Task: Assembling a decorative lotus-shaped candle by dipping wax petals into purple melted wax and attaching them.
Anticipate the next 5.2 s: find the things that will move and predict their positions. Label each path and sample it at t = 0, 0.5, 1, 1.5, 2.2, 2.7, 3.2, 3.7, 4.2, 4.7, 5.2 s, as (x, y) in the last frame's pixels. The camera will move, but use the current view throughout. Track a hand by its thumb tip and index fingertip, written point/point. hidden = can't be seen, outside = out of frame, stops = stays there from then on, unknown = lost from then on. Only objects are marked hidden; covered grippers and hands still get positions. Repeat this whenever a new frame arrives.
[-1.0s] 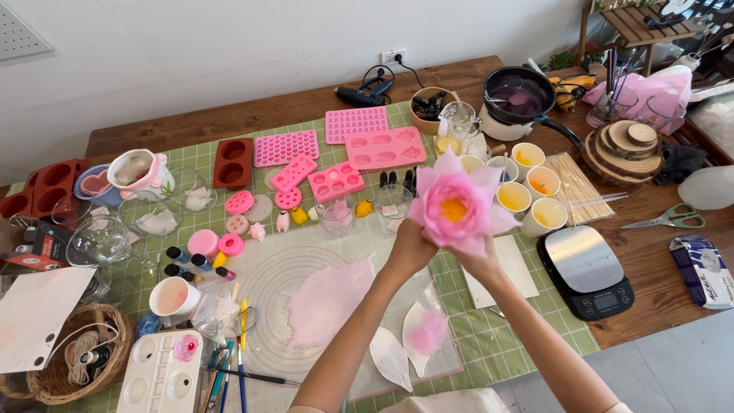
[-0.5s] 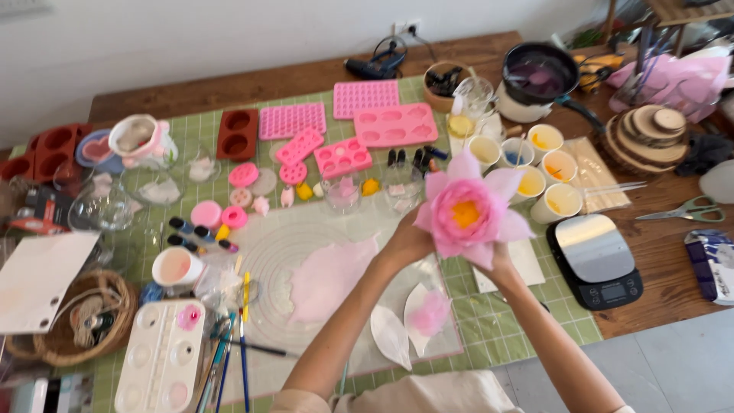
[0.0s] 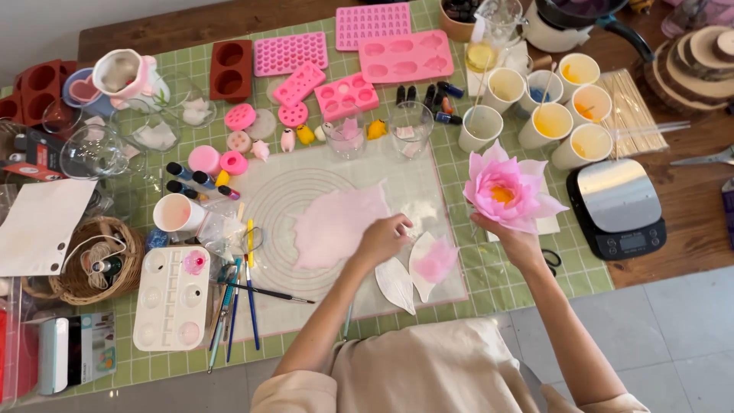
pink wax lotus flower: (505, 193) (543, 221) (558, 225) (548, 227) (543, 223) (546, 224) (547, 215) (515, 102) (451, 90) (432, 121) (431, 117)
loose pink wax petal: (435, 260) (435, 260) (442, 253) (451, 257) (447, 252) (450, 255) (451, 249) (448, 254) (436, 250) stops
left hand: (406, 238)/(409, 228) (449, 256)/(445, 236) (434, 239)/(430, 238) (435, 266)/(438, 260) (435, 251)/(434, 230) (439, 267)/(438, 245) (450, 255)/(446, 239) (445, 252)/(445, 230) (429, 231)/(429, 218) (404, 216)/(407, 210) (405, 223)/(408, 218)
right hand: (475, 218)/(482, 194) (507, 241)/(520, 218) (520, 244)/(534, 215) (511, 245)/(521, 219) (507, 243)/(518, 220) (508, 244)/(519, 219) (509, 235)/(517, 211) (484, 129)/(485, 115) (424, 115)/(433, 100) (412, 137)/(424, 119) (406, 130)/(416, 119)

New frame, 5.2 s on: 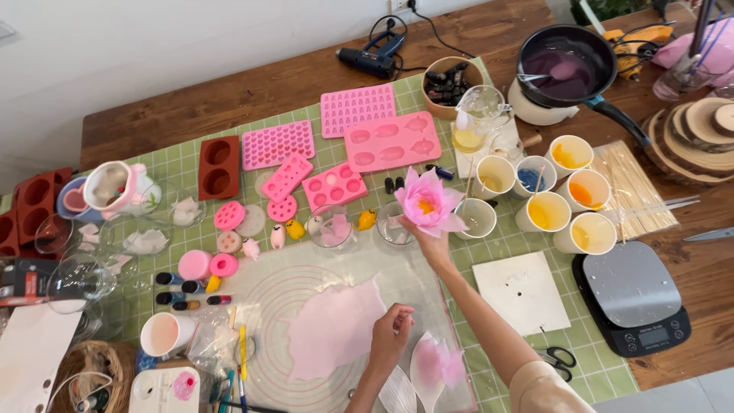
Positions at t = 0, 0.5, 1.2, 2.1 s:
pink wax lotus flower: (427, 204) (470, 190) (440, 205) (450, 214)
right hand: (401, 220)/(412, 205) (438, 200)/(443, 183) (411, 221)/(422, 209) (421, 227)/(434, 216)

